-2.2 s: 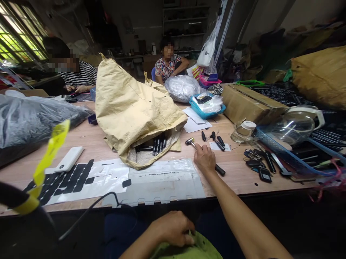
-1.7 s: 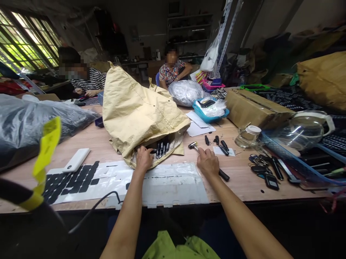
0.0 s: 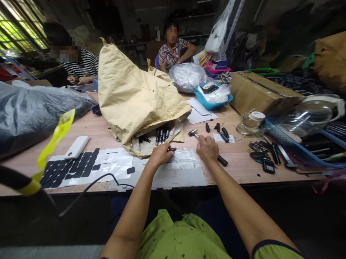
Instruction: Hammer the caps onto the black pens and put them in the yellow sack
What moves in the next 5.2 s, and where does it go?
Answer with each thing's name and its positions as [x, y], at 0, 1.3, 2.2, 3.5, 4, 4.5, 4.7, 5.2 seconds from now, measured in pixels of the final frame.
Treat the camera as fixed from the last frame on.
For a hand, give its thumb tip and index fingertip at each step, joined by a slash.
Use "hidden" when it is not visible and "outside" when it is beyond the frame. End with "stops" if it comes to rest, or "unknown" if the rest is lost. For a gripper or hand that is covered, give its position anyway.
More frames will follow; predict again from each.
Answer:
small hammer with black handle: [208, 147] [191, 168] [205, 152] stops
black pen: [145, 139] [145, 139] [145, 139] [145, 139] [145, 139] [144, 137] [143, 138] [167, 148]
left hand: [171, 152]/[171, 150] [175, 158]/[175, 157] [173, 158]/[176, 155] unknown
right hand: [199, 142]/[198, 136] [186, 164]/[178, 155] [201, 147]/[196, 140] [197, 147]/[195, 141] stops

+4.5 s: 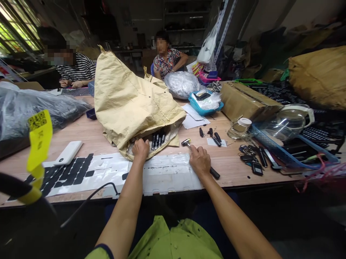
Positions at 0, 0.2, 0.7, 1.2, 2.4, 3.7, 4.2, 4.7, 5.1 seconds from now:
black pen: [141, 142] [140, 143] [163, 153] [170, 159] [170, 160] hidden hidden hidden hidden
left hand: [147, 140]/[145, 143] [146, 144]/[144, 143] [163, 155]/[164, 153] [171, 162]/[171, 159] [170, 161]/[172, 159] unknown

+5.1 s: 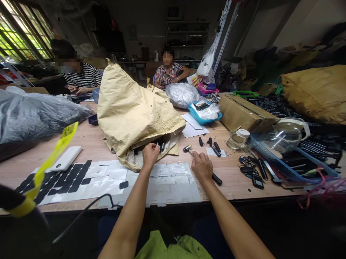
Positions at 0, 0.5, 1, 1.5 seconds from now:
black pen: [154, 148] [149, 146] [167, 167] [169, 168]
left hand: [159, 145]/[160, 147] [151, 144]/[151, 147] [167, 168]/[167, 168] [169, 171]/[169, 168]

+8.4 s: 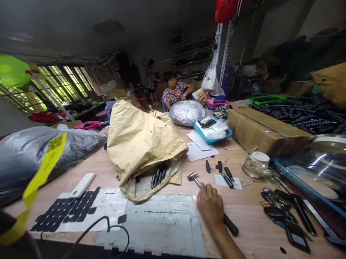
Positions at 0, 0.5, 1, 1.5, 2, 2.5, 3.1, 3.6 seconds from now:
small hammer with black handle: [212, 202] [213, 200] [218, 199] [218, 198] [217, 196] [214, 218] [196, 222] [197, 224]
black pen: [153, 180] [153, 180] [153, 180] [157, 174] [172, 199] stops
right hand: [202, 189]/[200, 184] [204, 188]/[202, 184] [208, 188]/[207, 184] [208, 188]/[206, 184] [208, 187]/[207, 183] [207, 207]/[201, 196] [189, 215]/[180, 200] [192, 215]/[183, 201]

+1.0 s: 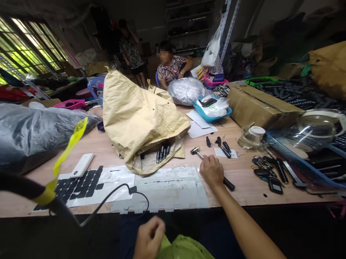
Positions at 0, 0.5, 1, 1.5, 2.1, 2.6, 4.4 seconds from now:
small hammer with black handle: [212, 168] [212, 168] [212, 166] [210, 182] [196, 186] [197, 188] [213, 166]
black pen: [158, 155] [157, 152] [174, 171] [176, 173] [176, 173] [176, 173] hidden
left hand: [167, 212]/[164, 230] [157, 155]/[156, 154] [173, 172]/[176, 170] [176, 175]/[177, 172] stops
right hand: [204, 161]/[203, 158] [204, 160]/[202, 158] [204, 160]/[202, 157] [205, 174]/[199, 167] [190, 182]/[182, 172] [192, 182]/[184, 172] [205, 159]/[203, 152]

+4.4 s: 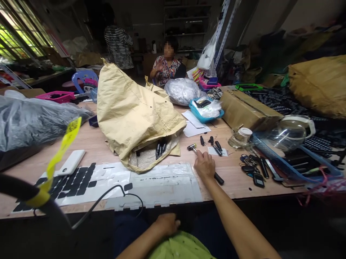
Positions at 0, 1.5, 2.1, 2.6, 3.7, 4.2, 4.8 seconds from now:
small hammer with black handle: [205, 164] [196, 174] [190, 181] [200, 168] [201, 164] stops
black pen: [157, 152] [172, 168] [172, 168] [173, 169] hidden hidden hidden
right hand: [198, 157]/[196, 151] [191, 169]/[184, 162] [186, 177]/[178, 169] [195, 163]/[189, 156] [195, 157]/[192, 151] stops

